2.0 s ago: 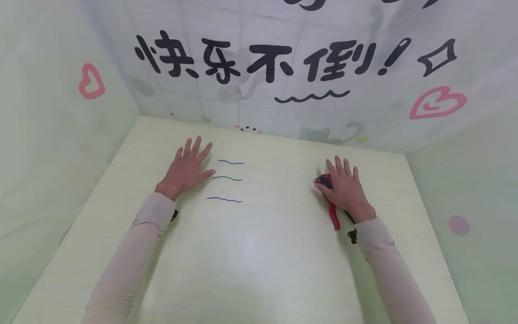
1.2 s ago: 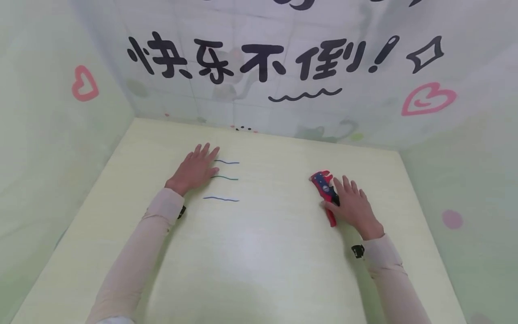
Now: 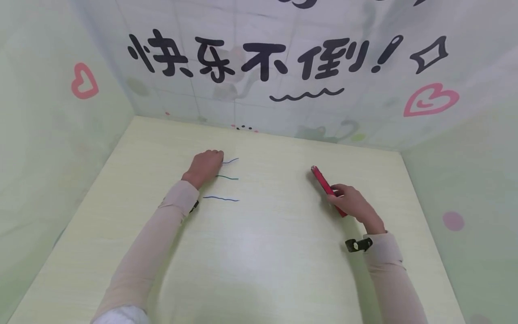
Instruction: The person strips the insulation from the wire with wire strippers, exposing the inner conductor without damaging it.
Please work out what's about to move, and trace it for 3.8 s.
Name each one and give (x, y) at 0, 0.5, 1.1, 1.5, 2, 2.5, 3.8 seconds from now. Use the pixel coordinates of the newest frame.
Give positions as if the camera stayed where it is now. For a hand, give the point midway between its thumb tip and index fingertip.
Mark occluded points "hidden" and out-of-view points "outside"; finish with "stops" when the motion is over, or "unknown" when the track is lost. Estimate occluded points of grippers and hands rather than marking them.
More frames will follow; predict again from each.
red and navy wire stripper: (327, 188) (311, 184) (302, 180) (296, 181) (293, 183) stops
short blue wire: (228, 162) (238, 165) (254, 165) (264, 167) stops
left hand: (220, 163) (232, 163) (246, 165) (256, 166) (260, 168) (261, 168) (264, 172)
right hand: (331, 194) (309, 192) (292, 190) (284, 193) (281, 195) stops

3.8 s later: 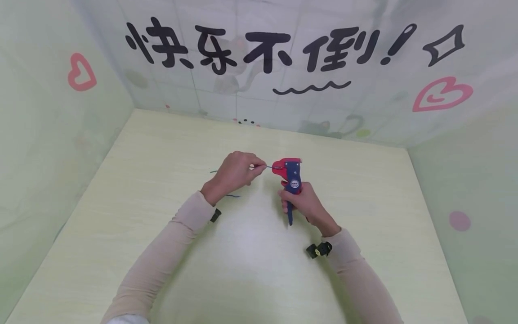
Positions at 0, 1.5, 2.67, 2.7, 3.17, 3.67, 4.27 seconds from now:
short blue wire: (268, 167) (247, 155) (236, 154) stops
green wire: (214, 171) (214, 171) (214, 171) (214, 171) (230, 175) (231, 177) (250, 174)
left hand: (266, 168) (246, 156) (232, 155) (232, 154) (228, 173) (230, 173) (246, 173)
right hand: (281, 195) (290, 185) (290, 190) (290, 190) (290, 190) (292, 194) (282, 196)

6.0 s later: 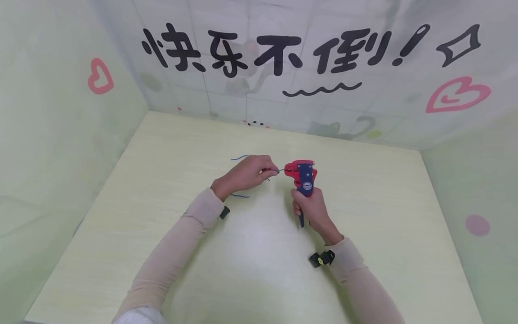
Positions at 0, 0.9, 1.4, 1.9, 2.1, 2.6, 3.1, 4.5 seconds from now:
red and navy wire stripper: (306, 184) (303, 189) (309, 187) (313, 185) (313, 180) (317, 177) (325, 178) (294, 190)
green wire: (278, 170) (268, 170) (261, 168) (247, 170) (243, 169) (243, 172) (240, 170) hidden
longer blue wire: (236, 195) (236, 195) (236, 195) (236, 195) (236, 195) (236, 195) (236, 195) (267, 174)
left hand: (277, 176) (267, 172) (260, 170) (246, 171) (242, 170) (241, 173) (235, 183) (263, 177)
right hand: (295, 196) (288, 198) (298, 198) (300, 192) (306, 186) (312, 178) (314, 180) (283, 200)

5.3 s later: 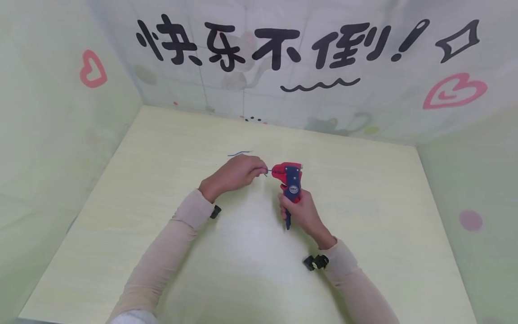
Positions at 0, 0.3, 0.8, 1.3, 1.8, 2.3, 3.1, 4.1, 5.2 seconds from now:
longer blue wire: (268, 170) (266, 167) (267, 169) (266, 169) (267, 169) (264, 167) (263, 167) (209, 151) (262, 168)
left hand: (267, 173) (265, 172) (266, 172) (263, 174) (266, 173) (262, 168) (257, 167) (205, 155) (260, 172)

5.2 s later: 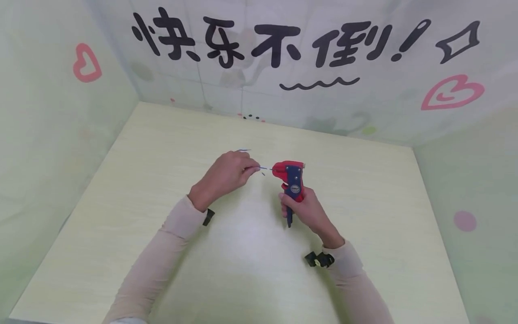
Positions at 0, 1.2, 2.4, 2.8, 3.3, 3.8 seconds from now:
red and navy wire stripper: (294, 186) (299, 186) (329, 190) (327, 191) (339, 182) (331, 174)
longer blue wire: (261, 167) (267, 178) (227, 154) (241, 167) (238, 182) (240, 186)
left hand: (258, 171) (267, 180) (228, 156) (240, 171) (235, 186) (238, 190)
right hand: (281, 197) (292, 198) (321, 203) (318, 199) (337, 182) (335, 176)

